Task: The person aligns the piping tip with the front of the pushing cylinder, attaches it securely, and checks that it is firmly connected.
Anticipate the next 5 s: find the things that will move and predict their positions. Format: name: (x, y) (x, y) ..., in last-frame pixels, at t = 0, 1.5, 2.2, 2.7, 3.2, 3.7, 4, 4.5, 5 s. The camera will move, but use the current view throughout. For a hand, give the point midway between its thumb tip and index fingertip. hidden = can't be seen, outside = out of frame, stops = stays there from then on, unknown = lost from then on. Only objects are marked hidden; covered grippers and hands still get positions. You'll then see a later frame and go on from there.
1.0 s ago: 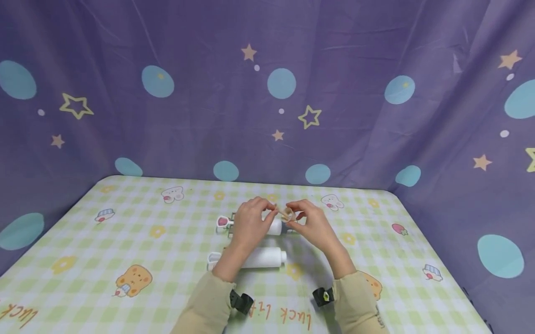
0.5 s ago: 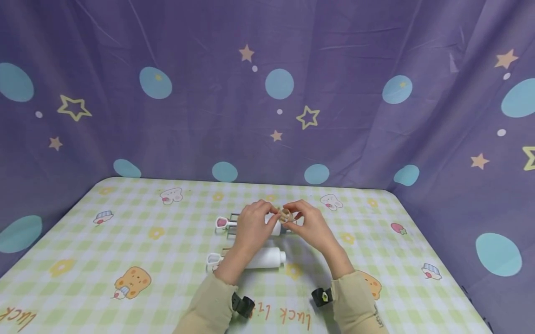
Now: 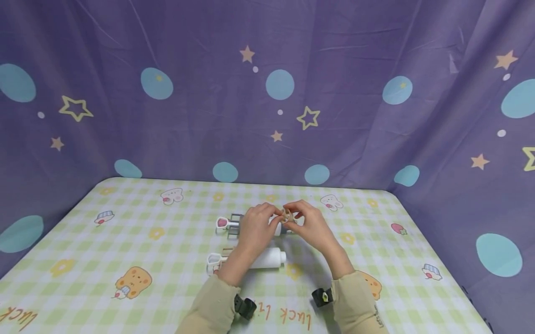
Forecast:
beige piping tip: (286, 216) (294, 231) (294, 237) (294, 238) (292, 240) (289, 240) stops
white piping cylinder with beige plunger: (250, 259) (250, 259) (250, 257) (249, 252) (250, 243) (250, 241) stops
left hand: (276, 216) (271, 247) (266, 258) (266, 251) (267, 242) stops
right hand: (277, 215) (286, 230) (284, 237) (284, 237) (280, 239) (277, 239) stops

